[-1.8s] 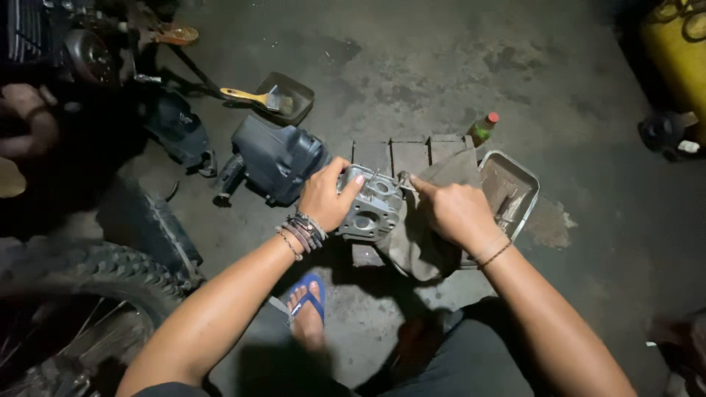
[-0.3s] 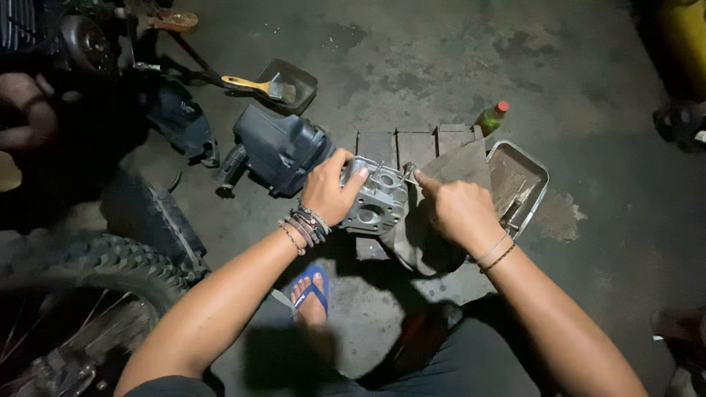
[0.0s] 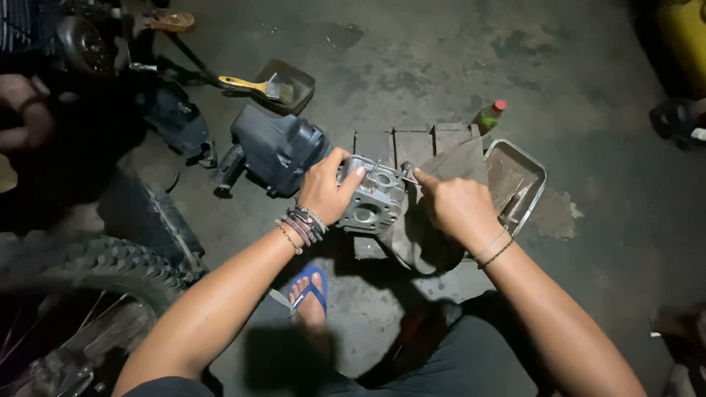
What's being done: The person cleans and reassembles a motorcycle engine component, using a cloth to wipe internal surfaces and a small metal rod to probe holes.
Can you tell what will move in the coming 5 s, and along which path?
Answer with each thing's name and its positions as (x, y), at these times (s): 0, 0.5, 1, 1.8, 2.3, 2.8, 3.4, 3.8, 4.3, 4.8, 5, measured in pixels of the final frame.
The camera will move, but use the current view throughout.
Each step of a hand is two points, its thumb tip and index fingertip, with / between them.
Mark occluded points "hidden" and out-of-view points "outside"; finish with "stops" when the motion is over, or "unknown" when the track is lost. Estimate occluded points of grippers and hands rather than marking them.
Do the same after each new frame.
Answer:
left hand: (362, 169)/(352, 164) (364, 170)/(353, 163) (360, 167)/(352, 164) (352, 163)/(351, 164) (354, 164)/(349, 163) (354, 164)/(351, 163) (358, 164)/(353, 163) (359, 165)/(356, 163) (360, 165)/(355, 163) (358, 162)/(356, 162) (352, 157)/(354, 162)
right hand: (435, 196)/(418, 175) (435, 205)/(417, 176) (430, 193)/(414, 174) (423, 193)/(411, 174) (424, 196)/(412, 175) (426, 199)/(413, 176) (421, 197)/(409, 180) (416, 192)/(411, 180) (414, 189)/(410, 183) (417, 190)/(411, 182) (420, 195)/(416, 186)

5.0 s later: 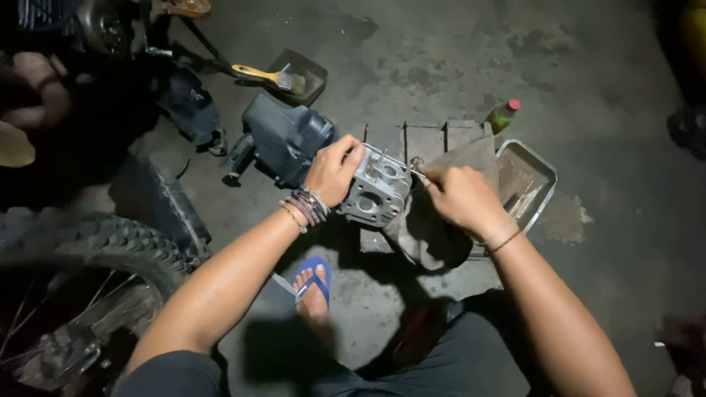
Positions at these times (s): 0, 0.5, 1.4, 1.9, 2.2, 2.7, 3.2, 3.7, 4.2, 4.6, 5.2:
gray metal engine cylinder head: (376, 189) (370, 187) (359, 169) (372, 163) (376, 162) (373, 163) (374, 163) (376, 163) stops
left hand: (362, 148)/(363, 154) (355, 144)/(357, 155) (355, 114)/(363, 129) (381, 96)/(379, 125) (384, 95)/(378, 126) (379, 97)/(362, 126) (380, 98)/(370, 125) stops
right hand: (428, 190)/(425, 182) (434, 194)/(430, 190) (437, 191)/(419, 171) (436, 196)/(426, 174) (433, 196)/(423, 180) (434, 204)/(423, 182) (428, 202)/(424, 181) stops

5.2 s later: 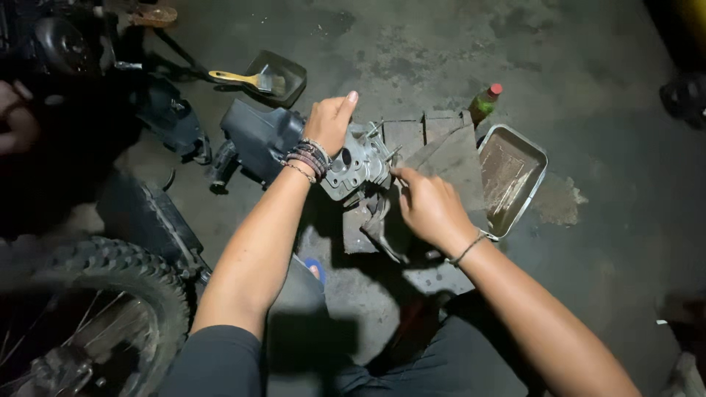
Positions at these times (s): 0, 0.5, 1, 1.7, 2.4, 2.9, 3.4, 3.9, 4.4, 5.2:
gray metal engine cylinder head: (356, 162) (358, 161) (347, 163) (342, 165) stops
thin metal rod with T-handle: (395, 178) (396, 174) (395, 184) (422, 177) (408, 234) (391, 241) (385, 244) (391, 246) (392, 245) (396, 240)
left hand: (354, 94)/(343, 125) (355, 91)/(345, 124) (337, 93)/(338, 129) (324, 95)/(333, 132) (321, 120)/(337, 124) stops
right hand: (406, 197)/(396, 177) (407, 192)/(398, 170) (408, 204)/(392, 185) (421, 180)/(423, 135) (386, 204)/(374, 196) (375, 214)/(380, 217) (373, 215)/(375, 219) (373, 215)/(378, 216) (375, 218)/(381, 218) (376, 213)/(384, 217)

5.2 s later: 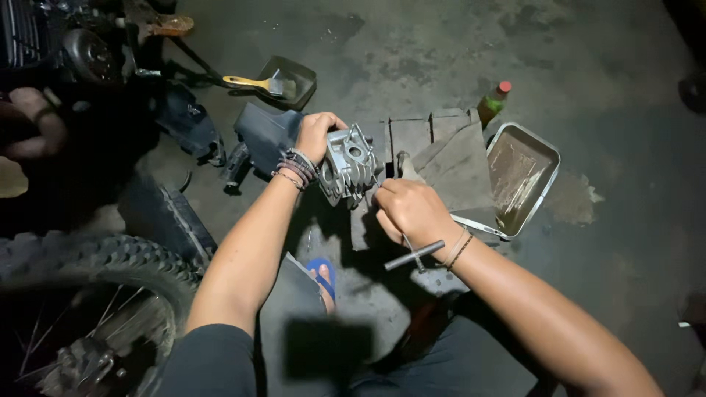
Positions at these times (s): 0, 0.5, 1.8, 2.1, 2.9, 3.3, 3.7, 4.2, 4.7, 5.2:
thin metal rod with T-handle: (404, 235) (403, 229) (395, 246) (394, 246) (405, 243) (402, 241) (400, 246) (405, 245) (392, 247) (390, 253)
right hand: (384, 208)/(391, 212) (383, 200)/(388, 205) (380, 216)/(386, 218) (378, 218)/(385, 218) (382, 210)/(391, 211) (382, 216)/(391, 213) (380, 220)/(389, 220) (384, 216)/(390, 214) (370, 221)/(380, 216) (371, 227)/(377, 220)

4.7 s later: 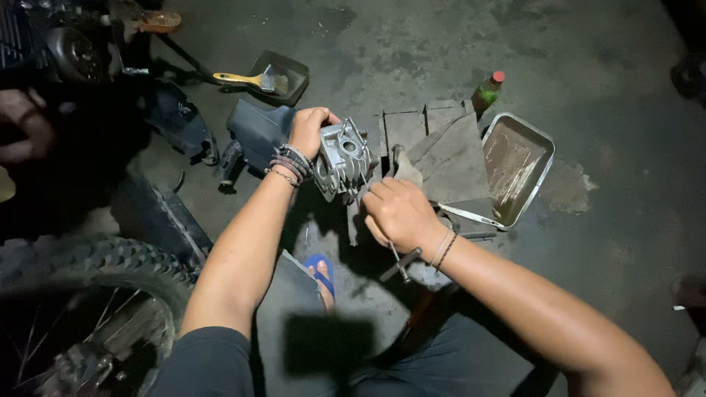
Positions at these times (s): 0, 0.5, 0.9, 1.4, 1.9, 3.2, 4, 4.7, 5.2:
left hand: (329, 112)/(342, 120) (329, 112)/(343, 120) (332, 113)/(345, 120) (335, 114)/(346, 120) (333, 112)/(346, 120) (354, 199)/(318, 104) stops

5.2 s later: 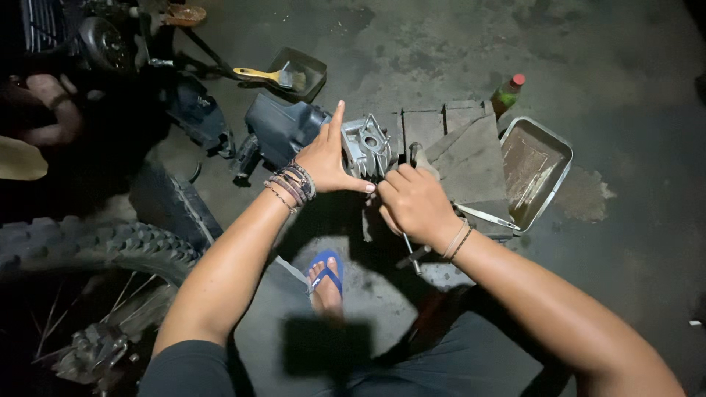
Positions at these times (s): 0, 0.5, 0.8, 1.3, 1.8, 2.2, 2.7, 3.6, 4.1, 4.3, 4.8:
thin metal rod with T-handle: (404, 235) (418, 234) (418, 239) (420, 243) (432, 238) (434, 235) (436, 220) (432, 209) (431, 218) (437, 218) (474, 171)
left hand: (375, 191)/(341, 103) (380, 191)/(345, 100) (384, 184)/(348, 99) (386, 185)/(351, 98) (383, 187)/(348, 100) (375, 153)/(337, 96) (365, 136)/(336, 105) (373, 131)/(347, 120) (373, 131)/(348, 119) (371, 132)/(347, 118) (373, 101)/(384, 113)
right hand: (380, 205)/(386, 197) (391, 206)/(396, 199) (393, 208)/(400, 202) (399, 212)/(405, 208) (404, 216)/(414, 209) (408, 208)/(415, 209) (406, 191)/(414, 203) (402, 185)/(404, 189) (400, 194)/(403, 199) (402, 193)/(403, 197) (454, 142)/(435, 122)

